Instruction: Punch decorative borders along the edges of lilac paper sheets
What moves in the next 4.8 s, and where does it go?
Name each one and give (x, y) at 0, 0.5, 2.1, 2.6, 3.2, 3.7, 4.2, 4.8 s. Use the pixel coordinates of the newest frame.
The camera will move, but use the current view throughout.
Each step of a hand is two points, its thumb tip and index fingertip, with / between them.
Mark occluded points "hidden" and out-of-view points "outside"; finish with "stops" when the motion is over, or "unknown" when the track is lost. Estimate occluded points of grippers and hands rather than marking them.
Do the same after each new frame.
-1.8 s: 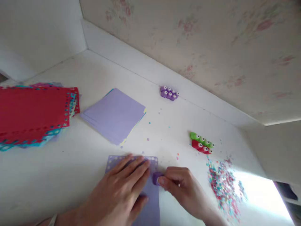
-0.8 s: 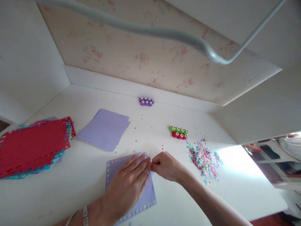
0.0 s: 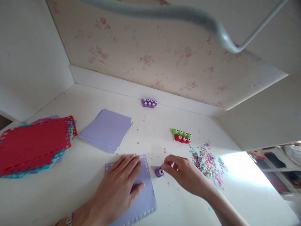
purple craft punch: (159, 172) (171, 144) (187, 131) stops
purple craft punch: (153, 105) (153, 105) (153, 105) (153, 105) (153, 106) (155, 111) (154, 161) (153, 167)
left hand: (141, 182)/(144, 163) (141, 180)/(144, 162) (142, 180)/(143, 163) (142, 181)/(143, 164) (140, 176)/(141, 161) (133, 170)/(137, 156) (132, 169)/(135, 165) (135, 163)/(137, 162)
right hand: (163, 167)/(164, 170) (177, 145)/(173, 144) unknown

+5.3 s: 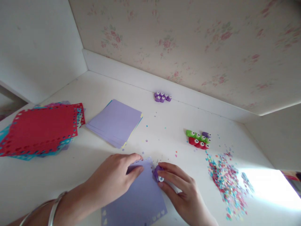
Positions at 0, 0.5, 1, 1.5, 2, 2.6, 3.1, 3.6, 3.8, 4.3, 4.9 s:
lilac paper sheet with punched border: (133, 193) (131, 196) (131, 192) (130, 192) (131, 194) (131, 189) (134, 186) (133, 186) (133, 186) (131, 186) (122, 192)
purple craft punch: (159, 175) (155, 177) (154, 177) (153, 177) (154, 177) (169, 181) (202, 135) (201, 131) stops
purple craft punch: (162, 99) (162, 99) (162, 99) (162, 99) (162, 99) (162, 99) (162, 99) (162, 99) (162, 99) (162, 99) (164, 117)
left hand: (142, 168)/(144, 164) (143, 170)/(149, 160) (149, 194)/(148, 168) (151, 190)/(149, 166) (149, 191)/(148, 166) (146, 187)/(149, 164) (147, 184)/(149, 164) (145, 184)/(148, 164) (145, 184)/(148, 164) (140, 172)/(144, 156) (135, 173)/(140, 154)
right hand: (162, 183)/(155, 176) (161, 177)/(163, 180) (155, 177)/(171, 195) (154, 177)/(172, 186) (155, 178)/(171, 192) (170, 183)/(167, 177) (207, 137)/(203, 134) (205, 130)/(200, 131) (204, 130)/(200, 131) (167, 108)/(164, 101) (166, 119)/(164, 115)

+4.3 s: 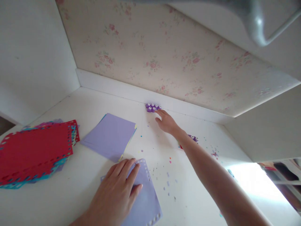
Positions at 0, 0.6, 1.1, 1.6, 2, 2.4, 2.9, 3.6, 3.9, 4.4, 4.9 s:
lilac paper sheet with punched border: (131, 198) (122, 206) (128, 208) (128, 205) (125, 209) (126, 211) (124, 213) (124, 208) (124, 209) (124, 213) (125, 214)
purple craft punch: (154, 110) (156, 127) (156, 176) (154, 179) (151, 183) (148, 187) stops
left hand: (138, 183)/(141, 166) (133, 185)/(137, 165) (137, 176)/(140, 174) (137, 174)/(139, 170) (136, 175)/(138, 172) (135, 175)/(138, 172) (135, 175)/(138, 173) (135, 173)/(138, 173) (135, 174)/(138, 172) (135, 175)/(138, 173) (136, 177)/(139, 175)
right hand: (158, 118)/(155, 112) (158, 128)/(157, 125) (161, 183)/(156, 176) (158, 187)/(154, 179) (159, 191)/(149, 182) (153, 187)/(152, 188) (148, 187)/(161, 197) (148, 187)/(162, 196) (148, 188)/(163, 197) (147, 188)/(163, 195) (150, 190)/(161, 197)

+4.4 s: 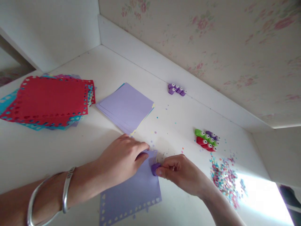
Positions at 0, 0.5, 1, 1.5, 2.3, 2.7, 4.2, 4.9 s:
left hand: (146, 154)/(149, 152) (147, 156)/(149, 154) (145, 154)/(150, 152) (144, 153)/(150, 150) (143, 153)/(150, 151) (143, 152)/(150, 150) (163, 178)/(166, 176) (159, 183)/(164, 170)
right hand: (157, 170)/(172, 182) (158, 172)/(169, 183) (160, 177)/(163, 177) (162, 175)/(154, 172) (160, 177)/(153, 171) (160, 171)/(163, 181) (163, 178)/(163, 185) (160, 173)/(169, 187)

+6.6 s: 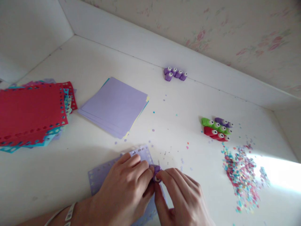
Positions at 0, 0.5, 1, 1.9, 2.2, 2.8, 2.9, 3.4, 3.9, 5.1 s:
purple craft punch: (156, 174) (157, 176) (156, 178) (187, 153) (222, 118) (215, 118) stops
purple craft punch: (168, 77) (168, 77) (168, 77) (168, 77) (168, 77) (168, 77) (168, 77) (167, 80) (174, 122) (163, 173)
left hand: (150, 179)/(153, 182) (148, 180)/(152, 183) (153, 182)/(152, 180) (146, 178)/(153, 170) (147, 178)/(153, 171) (139, 156)/(142, 146) (139, 156)/(139, 143) (137, 160)/(140, 144) (135, 158)/(135, 158) unknown
right hand: (160, 186)/(154, 181) (157, 186)/(155, 186) (157, 190)/(149, 176) (203, 161)/(194, 156) (233, 121)/(225, 119) (222, 117)/(212, 116) (215, 109)/(204, 106) (170, 79)/(165, 76) (181, 125)/(178, 119) (167, 185)/(161, 170)

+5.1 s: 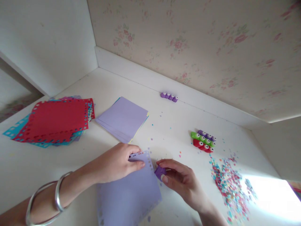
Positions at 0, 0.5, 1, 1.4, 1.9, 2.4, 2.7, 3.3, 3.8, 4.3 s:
lilac paper sheet with punched border: hidden hidden (131, 188) (133, 192) (132, 192) (133, 189) (133, 191) (130, 195) (134, 185) (137, 180)
purple craft punch: (160, 173) (159, 175) (157, 178) (157, 179) (156, 179) (156, 177) (156, 178) (170, 180) (180, 169) (199, 129)
right hand: (163, 178)/(159, 167) (162, 179)/(158, 168) (158, 183)/(155, 174) (161, 178)/(161, 177) (158, 180)/(169, 194) (156, 179)/(174, 193) (158, 179)/(172, 194) (174, 178)/(179, 190) (188, 171)/(179, 168) (202, 128)/(198, 128)

